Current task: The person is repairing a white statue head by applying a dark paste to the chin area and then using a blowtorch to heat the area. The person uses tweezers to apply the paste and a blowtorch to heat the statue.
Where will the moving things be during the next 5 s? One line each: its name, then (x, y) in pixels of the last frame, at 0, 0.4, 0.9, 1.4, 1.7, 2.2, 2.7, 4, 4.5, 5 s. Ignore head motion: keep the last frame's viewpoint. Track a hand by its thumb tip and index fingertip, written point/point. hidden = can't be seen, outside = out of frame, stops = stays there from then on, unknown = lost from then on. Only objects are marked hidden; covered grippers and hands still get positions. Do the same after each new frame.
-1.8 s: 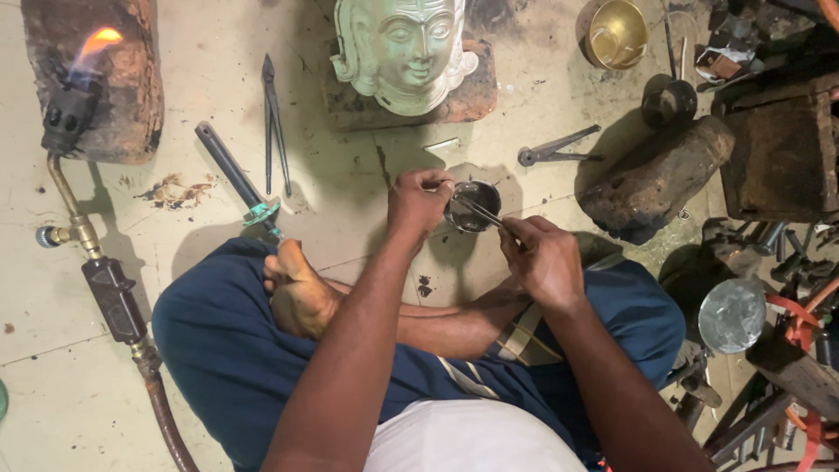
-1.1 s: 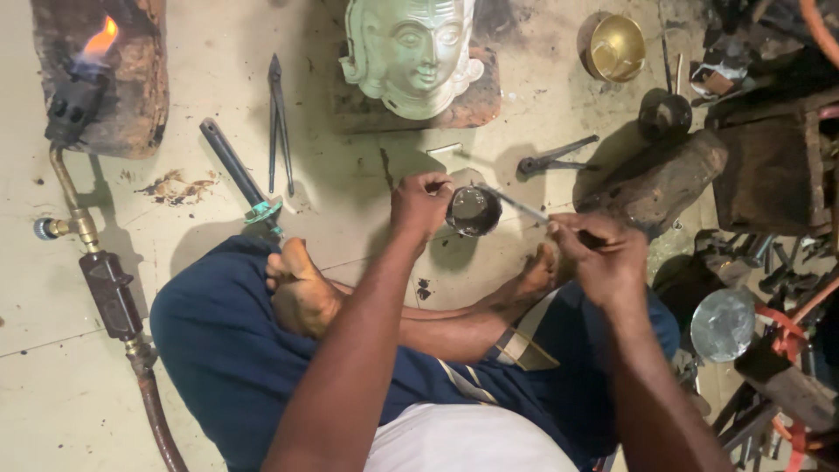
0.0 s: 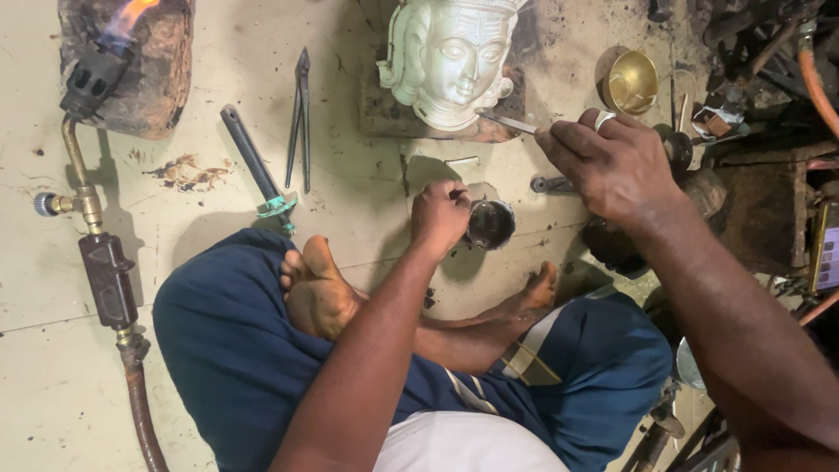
metal tweezers: (519, 125) (519, 124) (522, 119) (526, 113) (529, 120) (526, 122) (532, 111) (523, 115) stops
right hand: (579, 161)/(541, 132) (588, 162)/(542, 132) (586, 157)/(542, 130) (575, 138)/(551, 119) (558, 125)/(563, 123) (554, 126)/(558, 124) (577, 120)/(558, 112) (576, 135)/(550, 119) stops

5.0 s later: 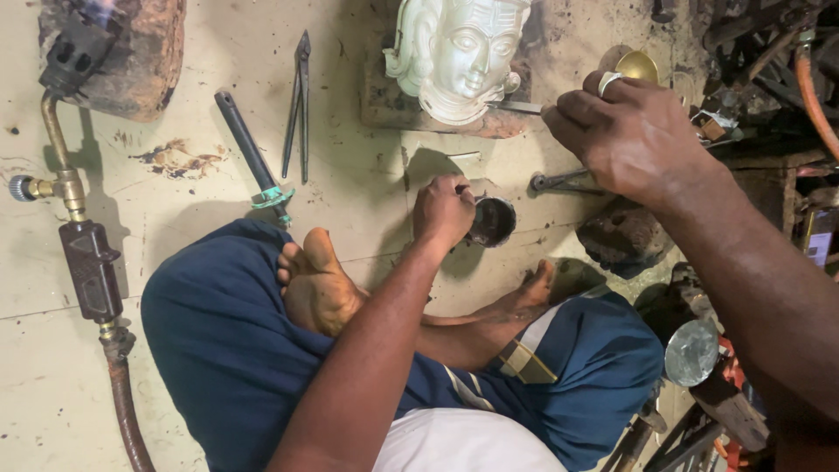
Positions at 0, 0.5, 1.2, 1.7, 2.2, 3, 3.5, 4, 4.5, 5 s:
metal tweezers: (527, 108) (529, 102) (515, 240) (510, 233) (511, 229) (544, 123) (526, 116) (525, 115) (518, 112) (523, 106)
left hand: (469, 190)/(466, 186) (469, 189)/(467, 186) (451, 194)/(450, 186) (455, 197)/(452, 191) (456, 198)/(452, 190) (463, 178)/(459, 158) (474, 177)/(459, 129) stops
right hand: (585, 132)/(554, 113) (587, 125)/(556, 108) (534, 266)/(527, 243) (524, 250)/(522, 235) (528, 241)/(526, 230) (610, 158)/(575, 128) (582, 140)/(552, 118) (576, 138)/(553, 116) (572, 135)/(547, 113) (585, 127)/(553, 108)

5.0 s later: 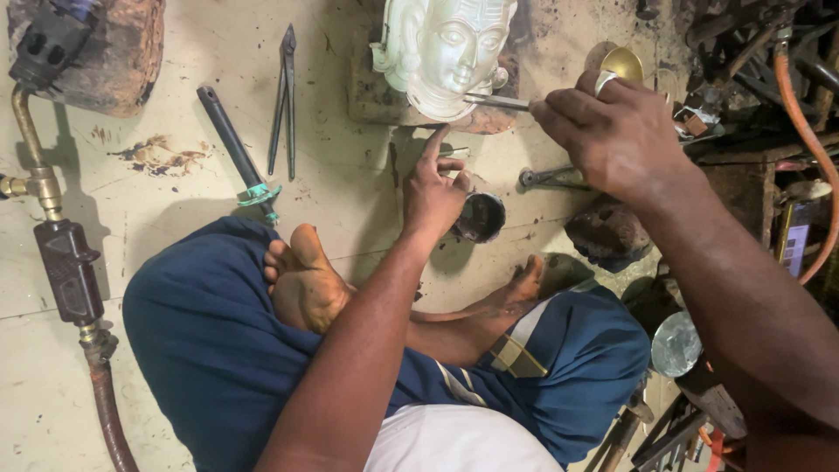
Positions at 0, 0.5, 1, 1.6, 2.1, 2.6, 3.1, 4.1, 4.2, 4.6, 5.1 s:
metal tweezers: (510, 102) (665, 131) (532, 106) (517, 113) (516, 113) (514, 114) (515, 114) (515, 112) (516, 112) (522, 115) (534, 182)
left hand: (465, 178)/(444, 125) (461, 177)/(446, 130) (437, 176)/(429, 146) (418, 164)/(403, 129) (418, 167)/(403, 128) (419, 167)/(403, 131) (418, 169)/(398, 134) (423, 169)/(416, 133) (423, 169)/(416, 134) (422, 174)/(416, 142) (398, 229)/(412, 196)
right hand: (571, 123)/(540, 105) (609, 171)/(627, 148) (495, 140)/(501, 124) (487, 138)/(485, 126) (487, 137)/(485, 127) (485, 137)/(483, 127) (487, 137)/(485, 125) (484, 138)/(483, 125) (485, 138)/(483, 126) (493, 142)/(492, 130) (527, 194)/(526, 201)

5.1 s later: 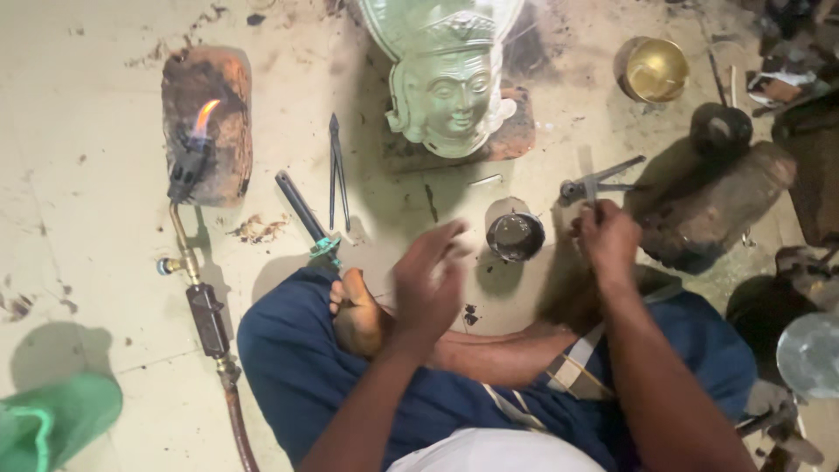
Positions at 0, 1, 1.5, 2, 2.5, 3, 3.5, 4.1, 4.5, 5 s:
metal tweezers: (590, 191) (551, 199) (553, 197) (557, 194) (557, 250) (540, 241) (546, 246) (505, 168) stops
gas blowtorch with hose: (190, 266) (187, 251) (288, 292) (294, 288) (304, 283) stops
left hand: (440, 260)/(446, 229) (227, 297)/(213, 291) (301, 371)/(315, 328) (305, 350)/(326, 323) (303, 349)/(332, 321) (306, 352)/(335, 322) (308, 352)/(336, 322) stops
right hand: (583, 205)/(586, 212) (567, 215)/(563, 220) (563, 215)/(567, 212) (562, 212)/(568, 201) (577, 263)/(569, 251) (557, 258)/(555, 255) (567, 264)/(562, 258) (535, 189)/(527, 177) (530, 184)/(523, 173) (528, 187)/(523, 171)

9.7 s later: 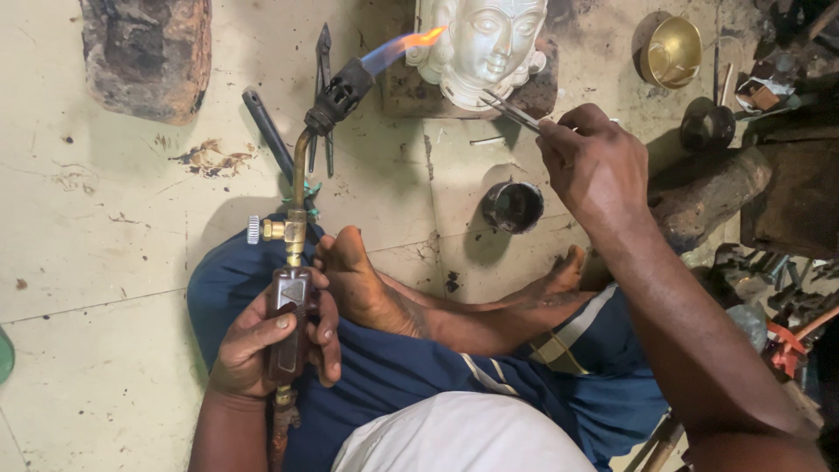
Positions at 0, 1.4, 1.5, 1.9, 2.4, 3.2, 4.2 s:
metal tweezers: (520, 117) (460, 236) (445, 232) hidden hidden hidden (482, 293)
gas blowtorch with hose: (295, 231) (294, 228) (295, 230) (403, 229) (416, 224) (419, 240) (420, 238)
left hand: (285, 316)/(324, 278) (290, 314)/(320, 276) (301, 315)/(323, 278) (407, 306)/(407, 287) (419, 298)/(416, 278) (425, 300)/(420, 288) (423, 297)/(415, 286)
right hand: (545, 143)/(543, 128) (487, 261)/(481, 246) (470, 264)/(466, 250) (445, 267)/(453, 225) (387, 220)/(395, 211) (405, 223)/(407, 214) (404, 231)/(407, 219)

